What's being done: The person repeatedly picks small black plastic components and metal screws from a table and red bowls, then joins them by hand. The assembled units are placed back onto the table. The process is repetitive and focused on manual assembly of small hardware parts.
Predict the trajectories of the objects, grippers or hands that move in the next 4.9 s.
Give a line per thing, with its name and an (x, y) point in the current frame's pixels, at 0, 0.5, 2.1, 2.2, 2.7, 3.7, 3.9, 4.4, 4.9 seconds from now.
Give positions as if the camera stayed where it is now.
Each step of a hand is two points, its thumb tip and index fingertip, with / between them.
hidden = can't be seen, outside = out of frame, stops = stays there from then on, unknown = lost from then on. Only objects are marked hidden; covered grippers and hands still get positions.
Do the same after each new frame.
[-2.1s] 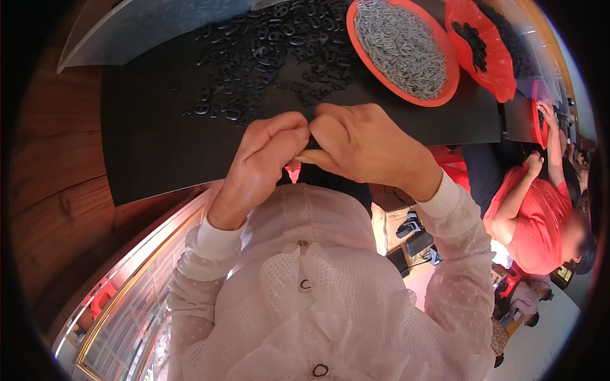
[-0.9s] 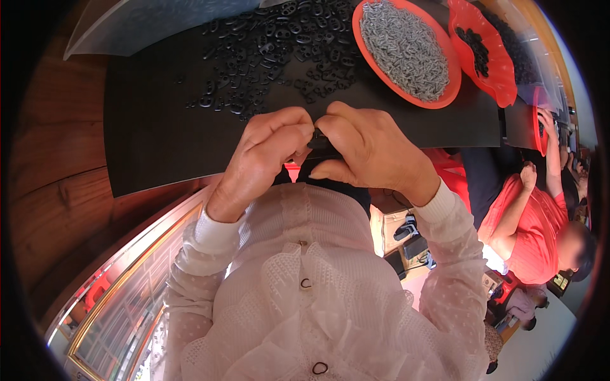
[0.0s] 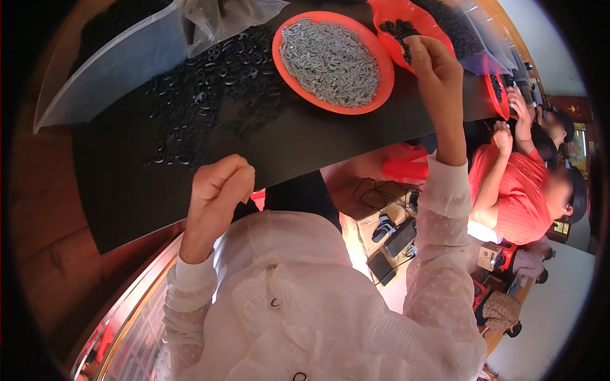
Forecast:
black plastic insert: hidden hidden hidden (216, 113) (231, 93) (241, 166) (243, 166) (249, 172) (247, 173)
left hand: (247, 170)/(245, 192) (259, 178)/(248, 194) (261, 178)/(246, 195) (261, 177)/(247, 194) (255, 171)/(252, 189) (244, 178)/(246, 185) (240, 175)/(245, 181) stops
right hand: (412, 43)/(407, 43) (271, 127)/(274, 117) (224, 118)/(227, 112) (221, 118)/(231, 111) (234, 98)/(249, 95) (242, 171)/(261, 164) (247, 171)/(259, 165) (343, 60)/(352, 52) (340, 52)/(348, 50)

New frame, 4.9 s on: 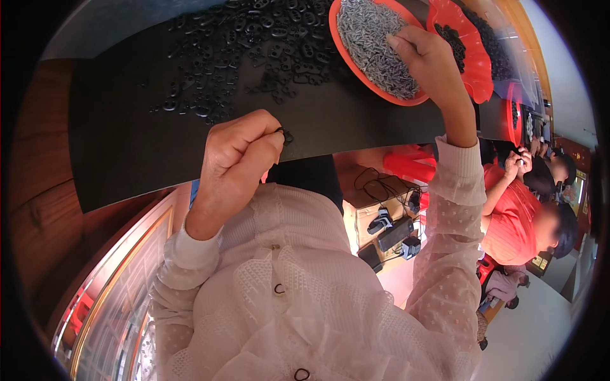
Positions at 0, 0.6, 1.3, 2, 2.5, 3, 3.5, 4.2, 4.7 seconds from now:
black plastic insert: (284, 136) (277, 120) (278, 117) (277, 126) (274, 130) (278, 129) (287, 132) stops
small metal spring: (389, 40) (281, 98) (275, 108) (274, 119) (274, 124) (284, 125) (294, 127) stops
left hand: (273, 141)/(278, 149) (264, 125)/(278, 136) (270, 122)/(277, 137) (266, 131)/(281, 137) (268, 134)/(269, 148) (271, 138)/(268, 150) (273, 136)/(278, 149) stops
right hand: (392, 40)/(399, 41) (280, 91)/(295, 105) (275, 96)/(287, 105) (281, 118)/(286, 113) (277, 126)/(291, 125) (286, 129)/(289, 129) (301, 34)/(303, 27) (287, 37)/(292, 33) (286, 39)/(290, 30)

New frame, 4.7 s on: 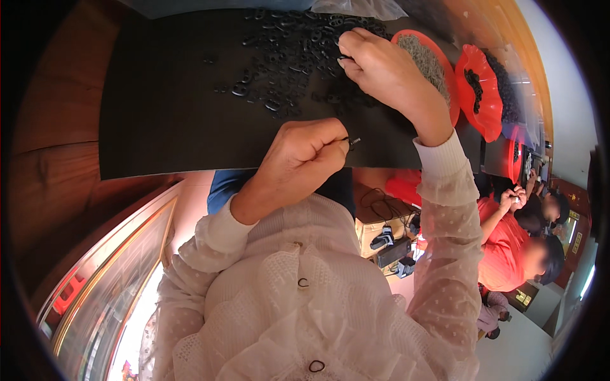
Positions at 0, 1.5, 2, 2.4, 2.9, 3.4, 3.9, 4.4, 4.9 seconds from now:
black plastic oval housing: (341, 58) (357, 127) (355, 132) (353, 133) (351, 133) (355, 131) (353, 140) stops
left hand: (335, 145)/(335, 156) (330, 140)/(330, 153) (333, 141)/(331, 154) (337, 140)/(334, 155) (340, 138)/(338, 153) (343, 131)/(347, 145) stops
right hand: (349, 60)/(354, 53) (362, 116)/(367, 136) (359, 122)/(368, 141) (356, 126)/(365, 137) (353, 128)/(365, 137) (343, 149)/(360, 128) (342, 154)/(359, 131) (338, 153)/(363, 142) (342, 161)/(359, 129)

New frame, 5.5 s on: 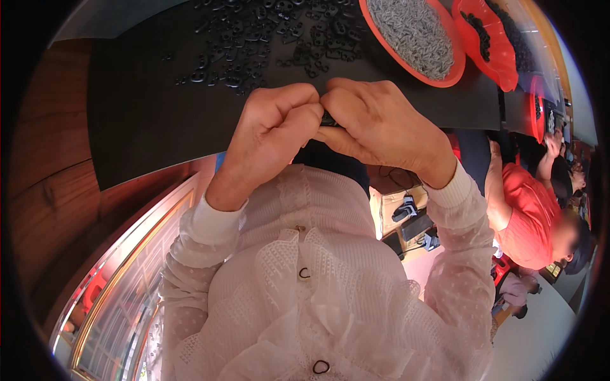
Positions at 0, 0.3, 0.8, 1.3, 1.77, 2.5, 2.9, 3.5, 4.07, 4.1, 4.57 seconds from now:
black plastic oval housing: (328, 118) (322, 117) (323, 107) (317, 116) (321, 106) hidden hidden hidden hidden hidden hidden
left hand: (309, 108)/(305, 129) (305, 111)/(295, 133) (302, 99)/(302, 120) (299, 104)/(299, 125) (306, 102)/(305, 125) (319, 112)/(306, 131) (322, 112)/(309, 130) stops
right hand: (313, 134)/(340, 114) (309, 134)/(337, 119) (309, 134)/(341, 101) (310, 134)/(329, 118) (334, 96)/(336, 110) (511, 72)/(487, 57) outside unknown

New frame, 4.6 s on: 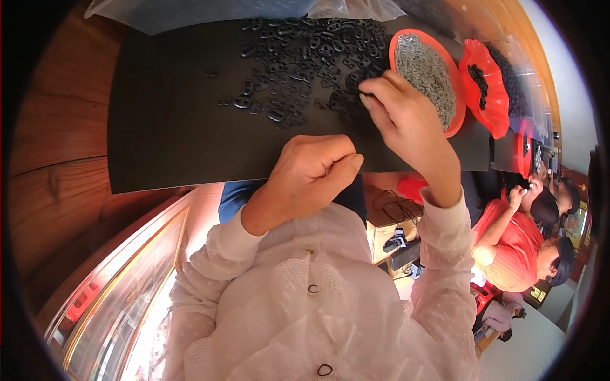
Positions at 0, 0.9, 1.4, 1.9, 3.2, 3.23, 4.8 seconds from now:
black plastic insert: hidden hidden (345, 84) (356, 118) (346, 147) (346, 146) (338, 144)
left hand: (352, 159)/(338, 168) (352, 157)/(337, 170) (350, 155)/(337, 170) (344, 140)/(343, 150) (338, 149)/(339, 159) (339, 149)/(339, 159) (333, 144)/(337, 155)
right hand: (370, 103)/(373, 96) (358, 89)/(361, 83) (363, 88)/(364, 83) (367, 119)/(367, 118) (398, 119)/(401, 114) (412, 108)/(413, 101) (435, 78)/(439, 85)

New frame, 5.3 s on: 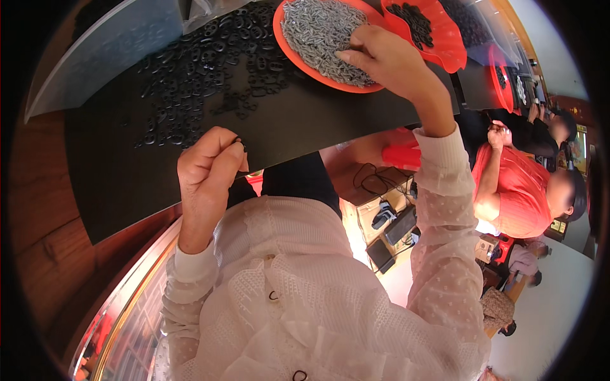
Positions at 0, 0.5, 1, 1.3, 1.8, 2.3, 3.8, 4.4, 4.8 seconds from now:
black plastic insert: (239, 143) (238, 146) (237, 141) (240, 142) (239, 142) (227, 146) (234, 143) (237, 146) (236, 149)
small metal spring: hidden (342, 35) (286, 85) (239, 135) (233, 136) hidden (232, 139) (234, 141) (237, 145)
right hand: (350, 48)/(359, 45) (350, 36)/(354, 37) (287, 78)/(300, 76) (236, 130)/(257, 128) (232, 130)/(252, 131) (228, 139)/(244, 137) (238, 135)/(244, 131) (244, 143)/(249, 139) (244, 148)/(251, 145)

